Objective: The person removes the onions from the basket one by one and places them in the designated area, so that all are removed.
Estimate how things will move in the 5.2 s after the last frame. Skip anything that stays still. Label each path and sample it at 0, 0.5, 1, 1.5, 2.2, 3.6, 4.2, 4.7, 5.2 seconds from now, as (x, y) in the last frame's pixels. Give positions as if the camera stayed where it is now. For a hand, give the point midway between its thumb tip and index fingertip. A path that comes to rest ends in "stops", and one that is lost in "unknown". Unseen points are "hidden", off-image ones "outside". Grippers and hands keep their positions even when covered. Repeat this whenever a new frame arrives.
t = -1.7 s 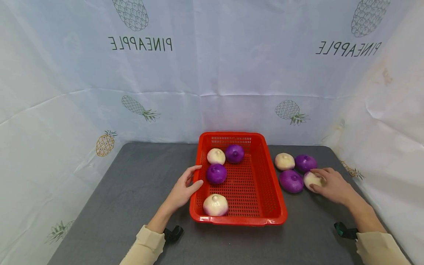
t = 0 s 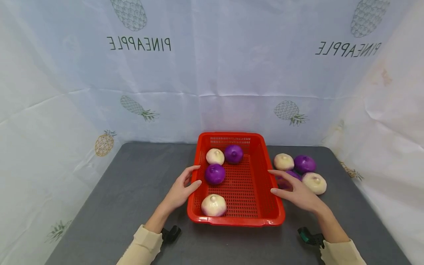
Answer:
white onion: (213, 205) (213, 205) (213, 205) (213, 205) (213, 205) (216, 197) (214, 182) (198, 160) (179, 151)
left hand: (200, 176) (200, 177) (198, 178) (209, 190) (218, 205) (224, 203) (221, 190) (203, 166) (184, 155)

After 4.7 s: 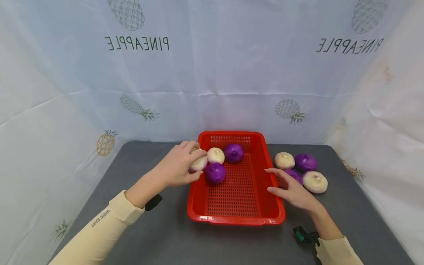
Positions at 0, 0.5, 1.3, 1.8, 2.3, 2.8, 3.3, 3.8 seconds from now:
white onion: (197, 160) (178, 151) (159, 153) (157, 157) stops
left hand: (203, 166) (183, 155) (165, 153) (162, 156) (165, 150) (176, 146) (201, 151) (219, 166)

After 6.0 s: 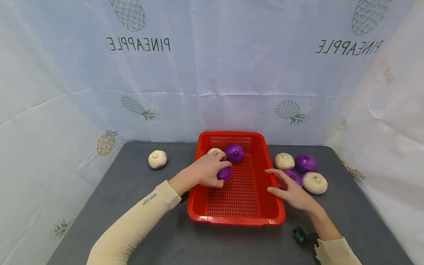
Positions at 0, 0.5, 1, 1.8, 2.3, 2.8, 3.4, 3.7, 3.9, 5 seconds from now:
purple onion: (221, 172) (216, 167) (203, 161) (183, 151) (180, 153) (181, 157) (181, 160) stops
left hand: (227, 175) (221, 170) (208, 163) (187, 153) (183, 155) (185, 159) (185, 161) (185, 158) (185, 156) (211, 141)

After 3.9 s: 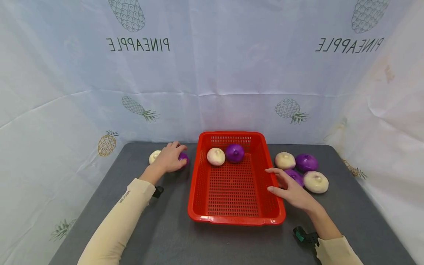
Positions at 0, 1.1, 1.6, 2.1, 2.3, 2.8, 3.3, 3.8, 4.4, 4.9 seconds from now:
white onion: (216, 156) (216, 156) (216, 156) (216, 156) (216, 156) (217, 156) (217, 157) (219, 154) (218, 146) (207, 144)
left hand: (185, 156) (211, 140) (221, 136) (225, 143) (227, 146) (226, 153) (225, 154) (227, 154) (223, 147) (211, 144)

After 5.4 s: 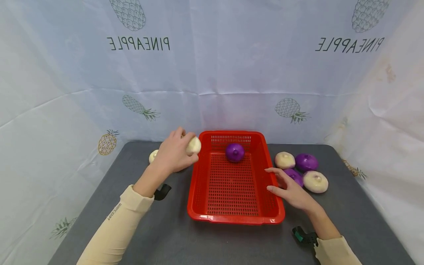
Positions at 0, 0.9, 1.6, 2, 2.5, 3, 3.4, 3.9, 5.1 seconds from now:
white onion: (191, 146) (175, 172) (174, 177) stops
left hand: (194, 146) (178, 174) (177, 178) (174, 176) (177, 158) (195, 146) (212, 135) (231, 133) (245, 154)

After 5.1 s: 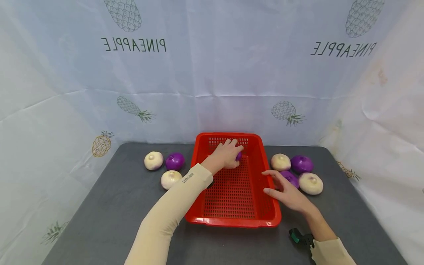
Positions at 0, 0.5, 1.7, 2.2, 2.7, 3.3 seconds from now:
purple onion: (233, 155) (233, 160) (222, 156) (215, 158) (191, 159) (166, 159)
left hand: (241, 156) (241, 161) (229, 161) (220, 162) (194, 161) (169, 161)

